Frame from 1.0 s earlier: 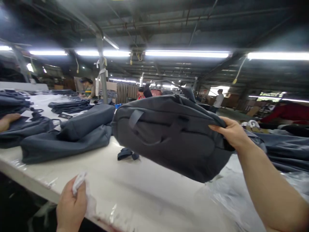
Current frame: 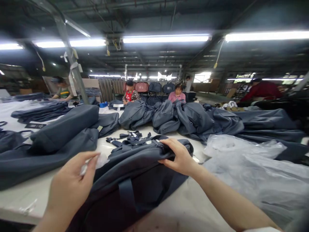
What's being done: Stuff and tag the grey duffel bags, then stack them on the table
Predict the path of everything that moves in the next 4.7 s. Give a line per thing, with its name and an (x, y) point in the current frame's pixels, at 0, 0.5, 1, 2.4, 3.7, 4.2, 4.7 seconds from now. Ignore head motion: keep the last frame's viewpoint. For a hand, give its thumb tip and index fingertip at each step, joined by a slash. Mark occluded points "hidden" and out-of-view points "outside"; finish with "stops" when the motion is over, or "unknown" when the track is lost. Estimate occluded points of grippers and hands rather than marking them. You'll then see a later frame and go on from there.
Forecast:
grey duffel bag: (133, 180) (136, 185) (134, 190) (138, 176) hidden (146, 187) (142, 170)
crumpled white wrapper: (94, 163) (111, 164) (124, 164) (113, 186) hidden hidden hidden
left hand: (105, 153)/(108, 144) (161, 147)/(153, 152) (143, 148)/(141, 152) (105, 188)/(115, 169) unknown
right hand: (161, 160)/(159, 143) (163, 159)/(160, 147) (148, 158)/(147, 147) (120, 184)/(112, 179) unknown

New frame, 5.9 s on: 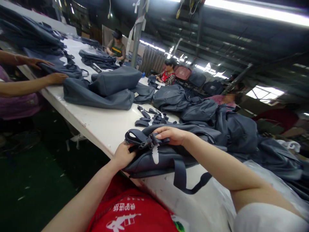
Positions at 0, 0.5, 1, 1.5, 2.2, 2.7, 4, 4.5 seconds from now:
grey duffel bag: (174, 153) (174, 153) (175, 156) (174, 153) (174, 151) (175, 153) (186, 173) (195, 159)
folded grey shoulder strap: (144, 140) (151, 156) (154, 148) (145, 156) hidden hidden (160, 168) hidden
left hand: (137, 149)/(141, 143) (137, 147)/(143, 142) (138, 151)/(144, 144) (138, 153)/(139, 155) (118, 149)/(119, 154) (121, 157)/(123, 159) (162, 137)/(159, 133) (221, 147)/(216, 139)
right hand: (158, 138)/(157, 140) (158, 151)/(157, 153) (163, 153)/(158, 148) (150, 158)/(148, 152) (129, 153)/(135, 155) (123, 155)/(131, 156) (180, 198)/(176, 167) (231, 154)/(224, 147)

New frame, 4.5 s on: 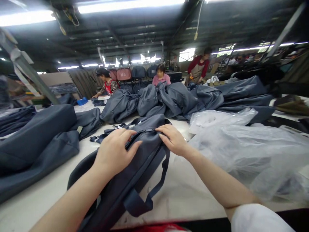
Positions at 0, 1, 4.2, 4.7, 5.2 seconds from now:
grey duffel bag: (128, 174) (127, 183) (112, 172) stops
left hand: (139, 143)/(136, 136) (147, 140)/(146, 135) unknown
right hand: (161, 135)/(156, 131) (153, 142)/(149, 131) unknown

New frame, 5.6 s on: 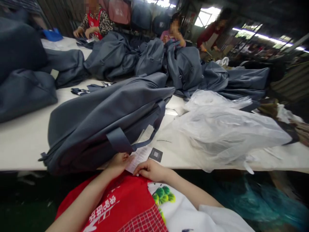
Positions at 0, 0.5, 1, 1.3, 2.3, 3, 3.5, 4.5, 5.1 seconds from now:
black and white hang tags: (140, 157) (140, 149) (157, 139) (160, 137) (159, 141) (157, 140) (154, 142) (130, 173) (96, 177)
left hand: (134, 156)/(134, 158) (136, 155)/(136, 155) (143, 148)/(139, 140) (157, 155)/(157, 137) (157, 140)/(153, 127) (153, 136)/(154, 135) (155, 143)/(154, 140) (136, 150)/(136, 149) (89, 225)/(91, 229)
right hand: (141, 173)/(133, 176) (162, 134)/(160, 130) (165, 131)/(169, 125) (164, 135)/(164, 131) (164, 141)/(162, 142) (159, 145)/(160, 147) (155, 140)/(156, 145) (136, 157)/(136, 161) (98, 185)/(105, 183)

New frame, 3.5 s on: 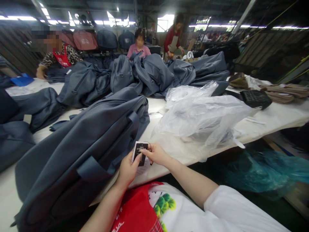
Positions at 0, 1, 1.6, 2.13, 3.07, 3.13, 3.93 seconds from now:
grey duffel bag: (82, 155) (82, 155) (82, 155) (79, 154) (88, 141) (90, 143) (101, 143)
black and white hang tags: (141, 153) (122, 197) (78, 219) outside hidden hidden (69, 181)
left hand: (141, 154)/(142, 151) (122, 170)/(124, 168) outside (26, 212)/(45, 191) unknown
right hand: (140, 152)/(143, 156) (124, 178)/(126, 181) (79, 229)/(92, 221) (95, 155)/(86, 149) (76, 159)/(86, 155) (78, 157)/(87, 153) (86, 175)/(67, 168)

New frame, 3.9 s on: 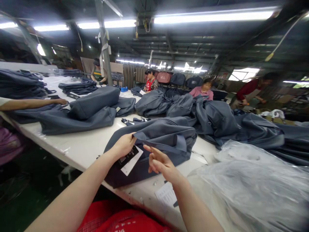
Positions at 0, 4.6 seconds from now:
grey duffel bag: (152, 148) (104, 88)
right hand: (152, 163)/(142, 151) (180, 105)/(190, 108)

